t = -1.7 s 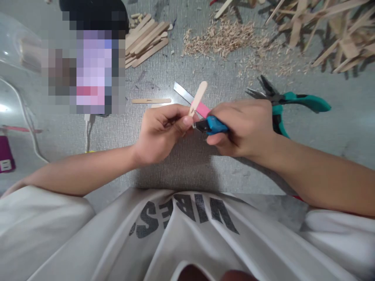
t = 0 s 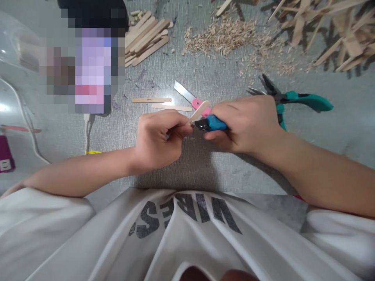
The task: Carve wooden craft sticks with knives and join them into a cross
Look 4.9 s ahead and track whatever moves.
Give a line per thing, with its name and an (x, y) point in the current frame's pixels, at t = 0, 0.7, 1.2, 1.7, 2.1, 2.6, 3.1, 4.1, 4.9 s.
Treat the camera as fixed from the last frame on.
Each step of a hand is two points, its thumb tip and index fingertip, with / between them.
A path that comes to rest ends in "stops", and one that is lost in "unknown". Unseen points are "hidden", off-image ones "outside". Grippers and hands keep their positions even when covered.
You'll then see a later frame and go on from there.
notched wooden craft stick: (196, 116) (202, 116) (203, 127) (197, 119) (195, 109) (195, 107) (193, 105) (192, 104) (198, 114)
blue utility knife: (220, 123) (227, 122) (225, 132) (223, 126) (223, 119) (224, 116) (225, 115) (225, 113) (223, 123)
left hand: (188, 125)/(183, 139) (219, 132)/(196, 143) (227, 148)/(190, 153) (220, 138)/(190, 145) (214, 121)/(191, 135) (211, 117)/(191, 132) (209, 114)/(189, 131) (207, 113)/(194, 127) (212, 127)/(186, 145)
right hand: (202, 140)/(213, 123) (212, 144)/(219, 125) (210, 151)/(208, 130) (207, 140)/(217, 128) (201, 134)/(214, 117) (195, 134)/(217, 113) (196, 138)/(220, 114) (202, 132)/(213, 112) (205, 139)/(217, 124)

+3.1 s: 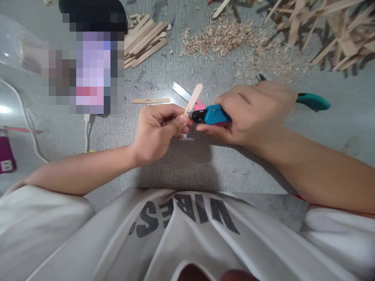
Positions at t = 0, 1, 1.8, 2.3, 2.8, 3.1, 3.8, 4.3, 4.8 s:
notched wooden craft stick: (190, 105) (190, 103) (195, 114) (192, 106) (194, 109) (195, 111) (197, 115) (192, 107) (194, 110)
blue utility knife: (223, 115) (223, 112) (221, 123) (224, 116) (224, 117) (225, 118) (223, 124) (223, 118) (224, 117)
left hand: (206, 113)/(187, 130) (204, 112)/(192, 127) (209, 126)/(185, 144) (208, 119)/(189, 135) (210, 125)/(190, 135) (211, 123)/(189, 138) (218, 139)/(188, 144) (207, 123)/(192, 131) (207, 124)/(191, 137)
right hand: (195, 137)/(219, 113) (200, 131)/(212, 112) (203, 138)/(216, 124) (208, 132)/(211, 119) (209, 133)/(213, 121) (209, 134)/(214, 121) (207, 140)/(207, 123) (208, 134)/(213, 120) (207, 135)/(216, 121)

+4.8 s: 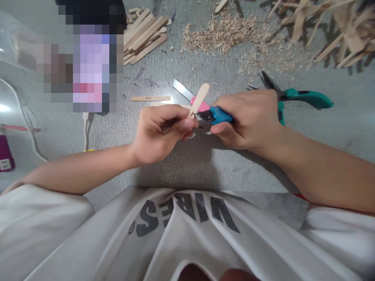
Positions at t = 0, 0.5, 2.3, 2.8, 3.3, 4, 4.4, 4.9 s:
notched wooden craft stick: (195, 108) (197, 113) (182, 97) (176, 78) (171, 82) (166, 85) (167, 87) (183, 105)
blue utility knife: (225, 116) (223, 120) hidden (222, 77) (211, 102) (210, 103) (212, 102) (211, 114)
left hand: (208, 122)/(192, 136) (213, 134)/(195, 141) (188, 80)/(185, 113) (190, 83)/(178, 104) (174, 84)/(166, 111) (171, 86)/(160, 114) (164, 88)/(163, 116) (178, 113)/(178, 130)

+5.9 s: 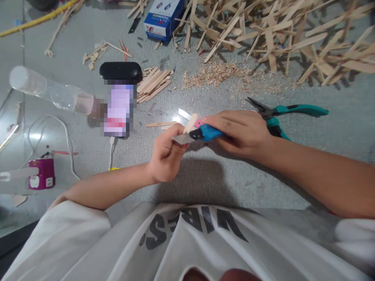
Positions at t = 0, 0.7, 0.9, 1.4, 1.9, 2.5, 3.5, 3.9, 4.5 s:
notched wooden craft stick: (187, 129) (183, 126) (189, 129) (189, 129) (180, 122) (177, 118) (182, 119) stops
blue utility knife: (213, 133) (213, 130) (214, 133) (214, 132) (216, 128) (214, 124) (215, 127) (213, 123) (226, 115)
left hand: (185, 141)/(185, 151) (181, 134)/(182, 148) (189, 137)/(185, 151) (187, 136)/(185, 150) (179, 126)/(179, 140) (180, 124)/(177, 140) (185, 126)/(180, 138) (183, 123)/(181, 135) (191, 124)/(184, 119)
right hand: (209, 134)/(198, 125) (208, 136)/(198, 124) (209, 137)/(199, 127) (209, 135)/(199, 125) (206, 133)/(200, 119) (206, 132)/(201, 114) (206, 133)/(201, 118) (205, 130)/(201, 115) (211, 124)/(210, 114)

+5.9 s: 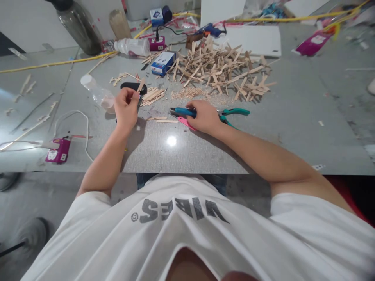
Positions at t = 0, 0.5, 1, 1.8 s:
blue utility knife: (185, 112) (184, 106) (182, 104) (188, 106)
right hand: (189, 116)/(185, 109) (186, 111)/(182, 104) (184, 110)/(179, 103) (191, 111)/(187, 104)

